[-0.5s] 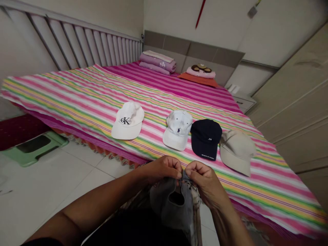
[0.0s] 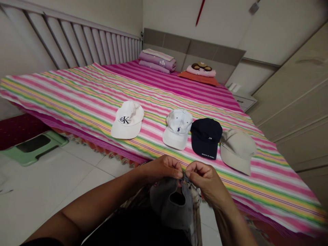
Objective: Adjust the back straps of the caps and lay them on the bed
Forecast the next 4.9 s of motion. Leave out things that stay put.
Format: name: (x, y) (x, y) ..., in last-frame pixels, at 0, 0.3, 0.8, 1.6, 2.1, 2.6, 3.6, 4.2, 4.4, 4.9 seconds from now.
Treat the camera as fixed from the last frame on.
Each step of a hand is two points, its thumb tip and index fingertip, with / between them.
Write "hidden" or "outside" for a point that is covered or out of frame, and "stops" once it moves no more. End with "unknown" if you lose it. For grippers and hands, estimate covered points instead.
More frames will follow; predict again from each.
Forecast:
right hand: (185, 171)/(187, 175) (186, 171)/(189, 175) (185, 175)/(189, 172) (179, 180)/(181, 172) (185, 173)/(186, 174) (178, 179)/(179, 166) (175, 179)/(173, 173) (177, 179)/(176, 171) stops

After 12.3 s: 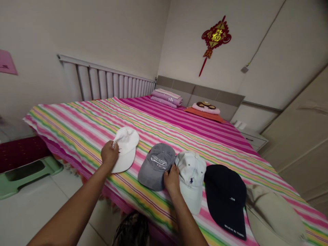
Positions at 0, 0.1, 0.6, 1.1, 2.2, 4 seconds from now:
gray baseball cap with white lettering: (156, 166) (156, 166) (158, 168) (158, 166) (159, 163) (163, 172)
white CK baseball cap: (124, 148) (124, 148) (121, 150) (121, 150) (121, 150) outside
left hand: (117, 144)/(116, 147) (119, 142)/(118, 140) (148, 174)/(147, 165) (153, 180)/(148, 166) (155, 183)/(152, 165) unknown
right hand: (169, 171)/(171, 165) (169, 165)/(171, 162) (160, 150)/(162, 149) (160, 152)/(163, 150) (166, 140)/(168, 140) (237, 235)/(217, 221)

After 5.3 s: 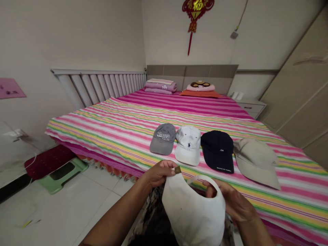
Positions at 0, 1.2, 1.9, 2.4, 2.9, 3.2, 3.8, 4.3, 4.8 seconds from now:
white CK baseball cap: (194, 210) (191, 216) (190, 216) stops
left hand: (176, 173)/(178, 171) (184, 175)/(185, 176) (191, 177)/(190, 178) (195, 176)/(191, 177) (197, 177)/(194, 176) (194, 175)/(193, 173) (197, 183)/(195, 174) stops
right hand: (231, 193)/(206, 188) (203, 187)/(208, 199) (201, 181)/(207, 195) (202, 180)/(205, 190) (202, 180)/(204, 189) (201, 177)/(203, 186) (201, 175)/(202, 186) (199, 178)/(200, 183) (199, 176)/(200, 179)

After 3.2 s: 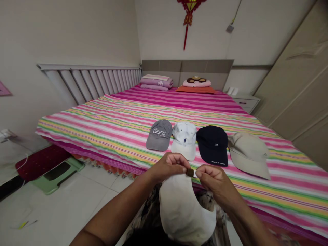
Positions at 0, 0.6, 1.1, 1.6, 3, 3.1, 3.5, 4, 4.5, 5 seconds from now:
white CK baseball cap: (184, 210) (185, 209) (184, 210) (183, 210) (187, 212) (186, 212) (194, 216) (196, 215) (199, 220) (199, 220)
left hand: (189, 170)/(188, 168) (191, 177)/(190, 168) (191, 177)/(188, 168) (191, 176)/(188, 168) (187, 174)/(186, 175) (184, 173)/(183, 174) (190, 171)/(191, 176) (187, 168)/(187, 170) (196, 178)/(193, 173) (194, 175)/(190, 174)
right hand: (195, 171)/(198, 180) (195, 169)/(197, 180) (193, 172)/(194, 177) (193, 170)/(194, 173) (192, 178)/(189, 173) (192, 178)/(191, 173) (190, 177)/(187, 172) (213, 184)/(211, 188) (199, 182)/(199, 180) (195, 184)/(191, 172)

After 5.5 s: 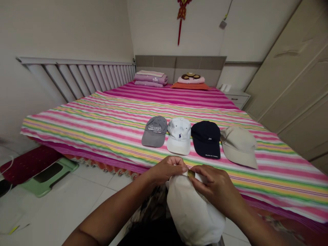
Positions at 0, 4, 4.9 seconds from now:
white CK baseball cap: (194, 210) (168, 170) (130, 120)
left hand: (189, 169)/(182, 171) (144, 166)/(157, 166) (120, 128)/(120, 121)
right hand: (192, 176)/(189, 173) (185, 153)/(177, 154) unknown

